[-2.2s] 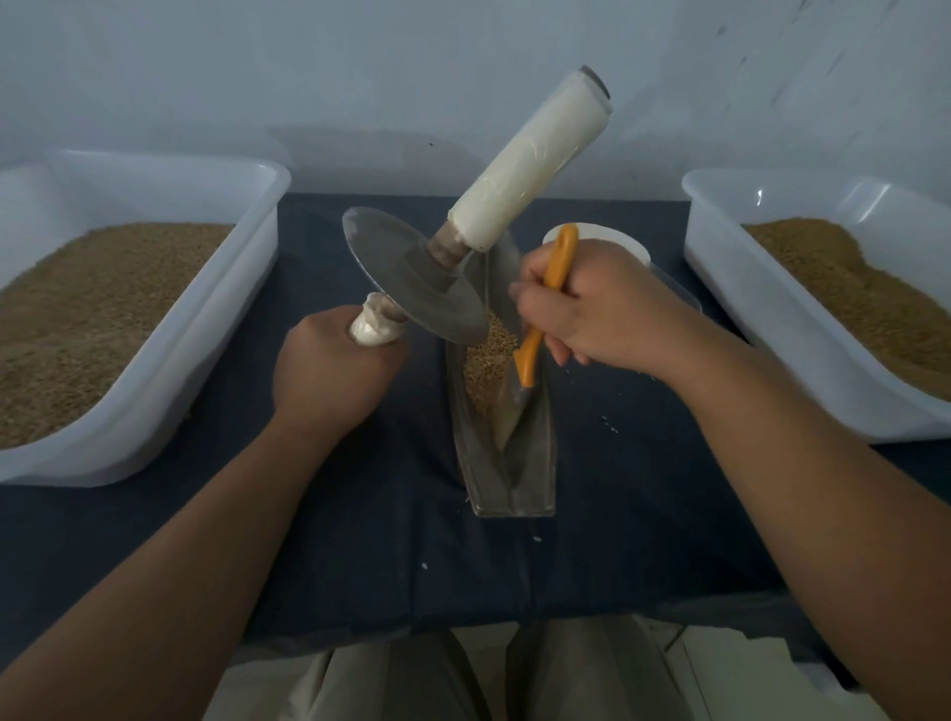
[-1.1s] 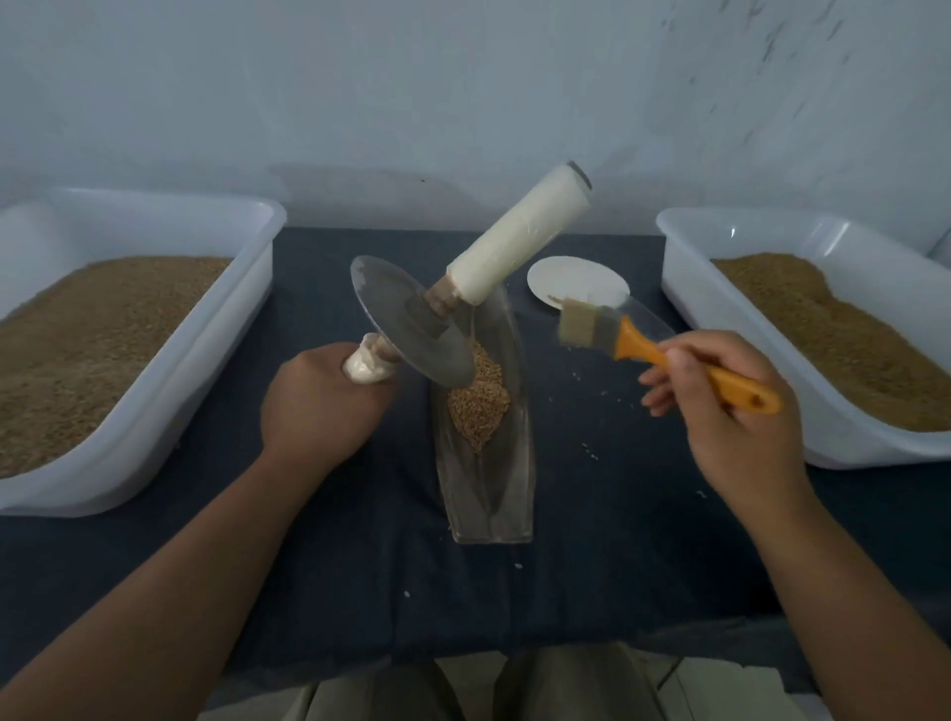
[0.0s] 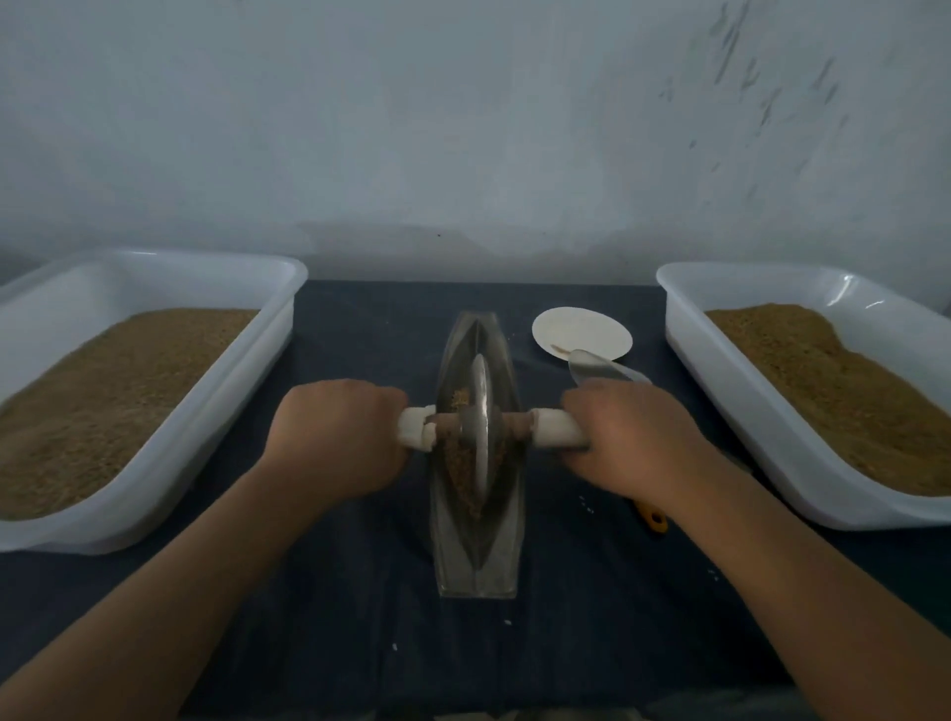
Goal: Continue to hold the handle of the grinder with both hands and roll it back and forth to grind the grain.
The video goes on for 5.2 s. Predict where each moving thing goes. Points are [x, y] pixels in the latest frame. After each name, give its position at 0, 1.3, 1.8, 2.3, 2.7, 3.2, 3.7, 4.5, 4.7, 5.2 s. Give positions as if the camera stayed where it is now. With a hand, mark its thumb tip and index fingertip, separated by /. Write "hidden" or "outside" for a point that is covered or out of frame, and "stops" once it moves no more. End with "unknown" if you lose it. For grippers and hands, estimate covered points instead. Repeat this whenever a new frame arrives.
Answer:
metal grinding wheel with white handles: [481, 427] [486, 412] [482, 440] [491, 403] [485, 362] [485, 402] [492, 431] [479, 368] [480, 377] [476, 360]
left hand: [405, 431]/[377, 430] [402, 425]/[382, 422] [387, 472]/[364, 467] [407, 408]/[388, 406] [426, 365]/[397, 368] [408, 419]/[384, 415] [398, 437]/[373, 433] [415, 380]/[391, 381] [411, 389]/[387, 391] [418, 372]/[393, 375]
right hand: [559, 445]/[573, 437] [552, 421]/[579, 422] [559, 444]/[590, 440] [553, 415]/[581, 421] [564, 372]/[576, 376] [553, 404]/[585, 409] [565, 448]/[593, 448] [566, 376]/[579, 382] [566, 382]/[584, 384] [566, 364]/[578, 373]

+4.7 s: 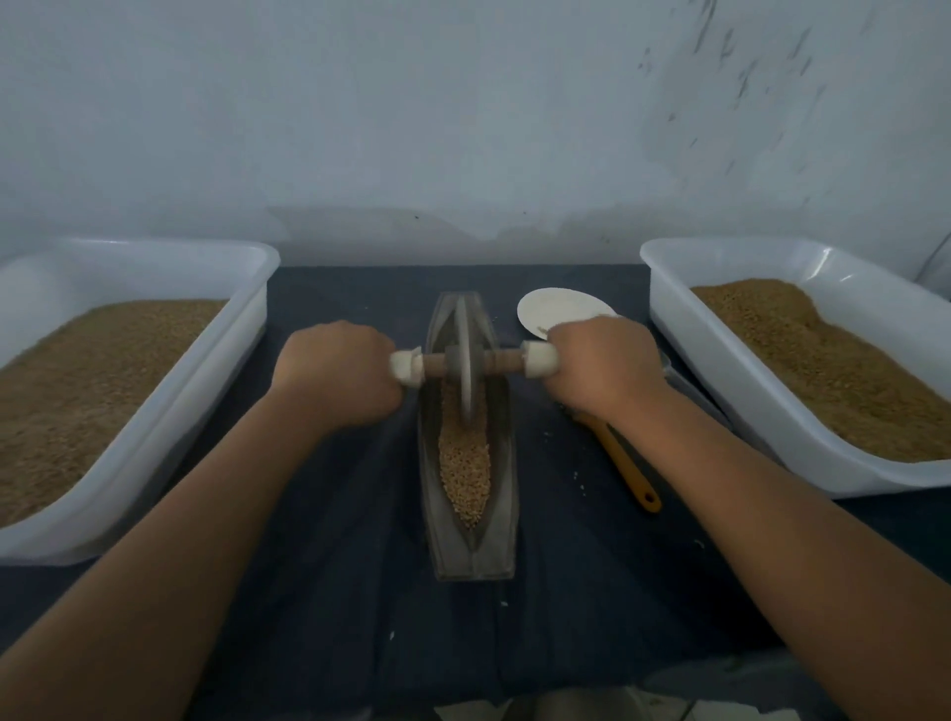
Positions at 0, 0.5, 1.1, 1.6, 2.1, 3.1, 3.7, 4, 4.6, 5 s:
metal grinding wheel with white handles: [467, 363] [462, 345] [473, 348] [476, 388] [472, 424] [472, 372] [456, 361] [461, 404] [476, 423] [461, 365]
left hand: [396, 378]/[370, 381] [402, 360]/[376, 363] [405, 355]/[382, 354] [400, 397]/[371, 398] [389, 433]/[350, 436] [390, 385]/[371, 390] [390, 378]/[368, 387] [382, 424]/[353, 429] [383, 429]/[354, 429] [398, 382]/[370, 386]
right hand: [555, 364]/[573, 365] [553, 346]/[566, 355] [548, 360]/[567, 372] [541, 398]/[572, 402] [567, 435]/[599, 436] [539, 370]/[569, 381] [557, 354]/[568, 347] [548, 406]/[579, 409] [566, 442]/[592, 442] [557, 367]/[573, 363]

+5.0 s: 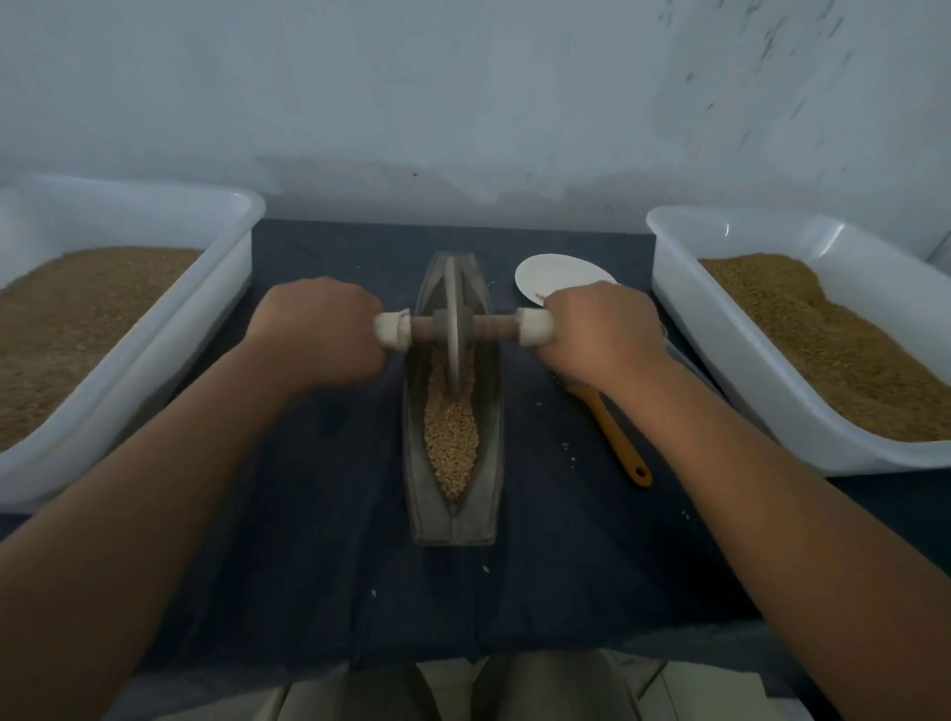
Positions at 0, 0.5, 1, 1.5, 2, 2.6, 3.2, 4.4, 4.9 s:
metal grinding wheel with white handles: [453, 327] [456, 316] [457, 354] [467, 387] [457, 351] [453, 338] [464, 334] [461, 327] [454, 306]
left hand: [387, 342]/[357, 345] [384, 329]/[361, 329] [374, 365]/[348, 366] [363, 397]/[334, 392] [373, 362]/[346, 367] [377, 353]/[348, 360] [379, 343]/[356, 343] [381, 334]/[358, 337] [401, 314]/[365, 320]
right hand: [553, 333]/[570, 330] [548, 325]/[566, 328] [541, 364]/[570, 367] [561, 421]/[586, 419] [541, 361]/[569, 367] [558, 345]/[575, 346] [550, 350]/[568, 354] [549, 339]/[568, 346] [555, 330]/[566, 328]

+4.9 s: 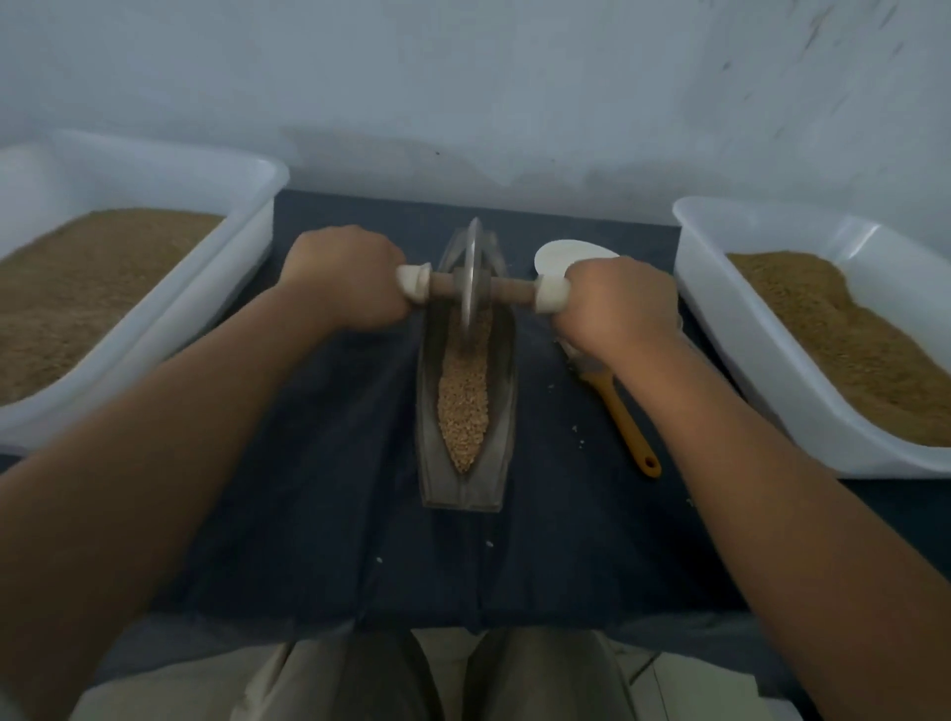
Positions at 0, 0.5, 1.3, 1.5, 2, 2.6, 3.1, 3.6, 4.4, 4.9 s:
metal grinding wheel with white handles: [473, 285] [473, 319] [482, 290] [484, 327] [483, 296] [479, 297] [478, 312] [487, 348] [480, 298] [477, 324]
left hand: [420, 290]/[383, 294] [398, 325]/[367, 327] [405, 296]/[384, 292] [398, 328]/[376, 323] [405, 300]/[384, 301] [405, 307]/[382, 308] [399, 321]/[376, 323] [392, 345]/[368, 340] [405, 309]/[383, 304] [401, 335]/[372, 332]
right hand: [573, 316]/[584, 314] [561, 334]/[586, 339] [559, 305]/[582, 321] [554, 343]/[587, 357] [562, 309]/[583, 326] [557, 308]/[580, 320] [556, 320]/[583, 332] [559, 378]/[577, 380] [555, 317]/[580, 327] [558, 343]/[584, 349]

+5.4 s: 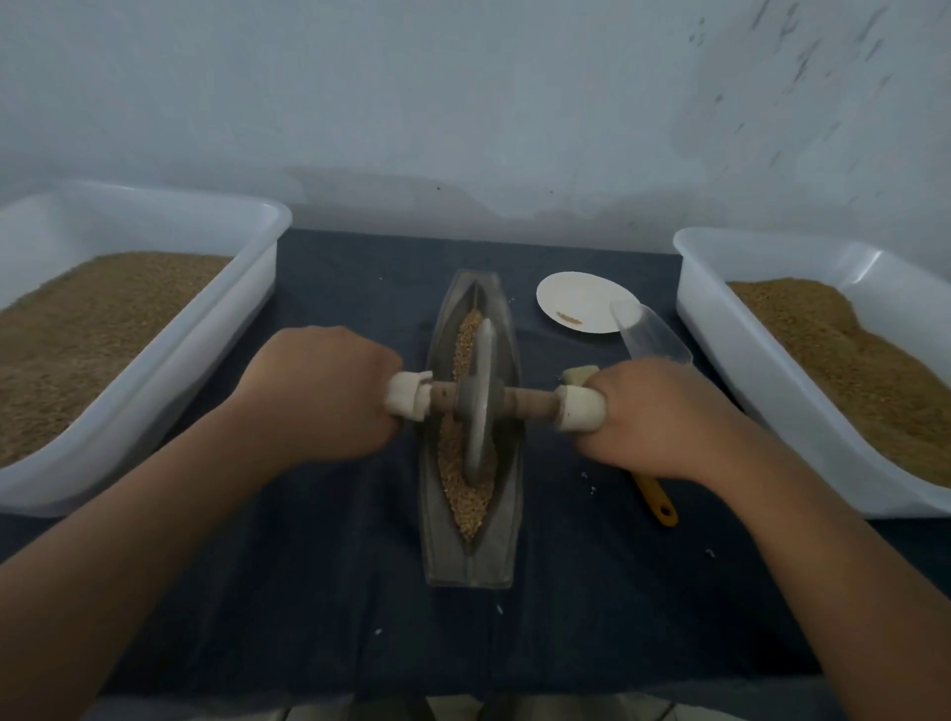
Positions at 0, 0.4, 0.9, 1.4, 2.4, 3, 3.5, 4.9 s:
metal grinding wheel with white handles: [481, 400] [477, 345] [481, 331] [475, 361] [477, 410] [470, 375] [486, 331] [481, 342]
left hand: [393, 404]/[364, 400] [408, 361]/[382, 361] [417, 336]/[388, 337] [405, 371]/[375, 374] [386, 424]/[351, 418] [395, 390]/[361, 394] [411, 330]/[385, 332] [410, 342]/[378, 341]
right hand: [580, 429]/[597, 428] [575, 355]/[589, 353] [564, 348]/[583, 357] [564, 371]/[590, 377] [576, 429]/[601, 429] [579, 383]/[597, 388] [558, 345]/[578, 360] [559, 360]/[587, 374]

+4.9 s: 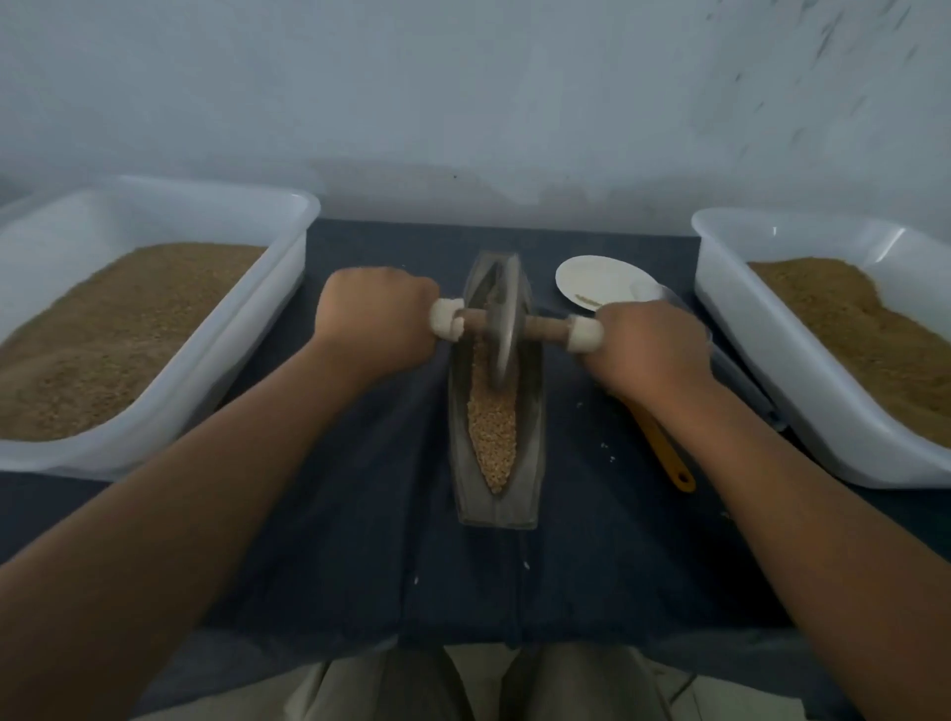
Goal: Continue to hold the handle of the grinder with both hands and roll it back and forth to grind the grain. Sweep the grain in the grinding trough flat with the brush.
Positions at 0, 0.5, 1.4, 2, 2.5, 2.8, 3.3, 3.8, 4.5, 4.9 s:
metal grinding wheel with white handles: [505, 323] [503, 304] [505, 362] [503, 337] [506, 301] [498, 385] [503, 326] [508, 301] [505, 309] [500, 367]
left hand: [437, 323]/[407, 322] [440, 306]/[412, 308] [417, 366]/[397, 363] [425, 340]/[402, 343] [442, 306]/[412, 307] [406, 402]/[379, 396] [434, 333]/[407, 334] [440, 303]/[420, 304] [437, 311]/[410, 318] [424, 368]/[397, 374]
right hand: [580, 340]/[607, 352] [595, 327]/[606, 329] [583, 369]/[611, 378] [588, 347]/[615, 353] [583, 315]/[602, 325] [592, 401]/[623, 398] [597, 341]/[616, 341] [588, 322]/[597, 329] [592, 324]/[606, 330] [586, 398]/[597, 373]

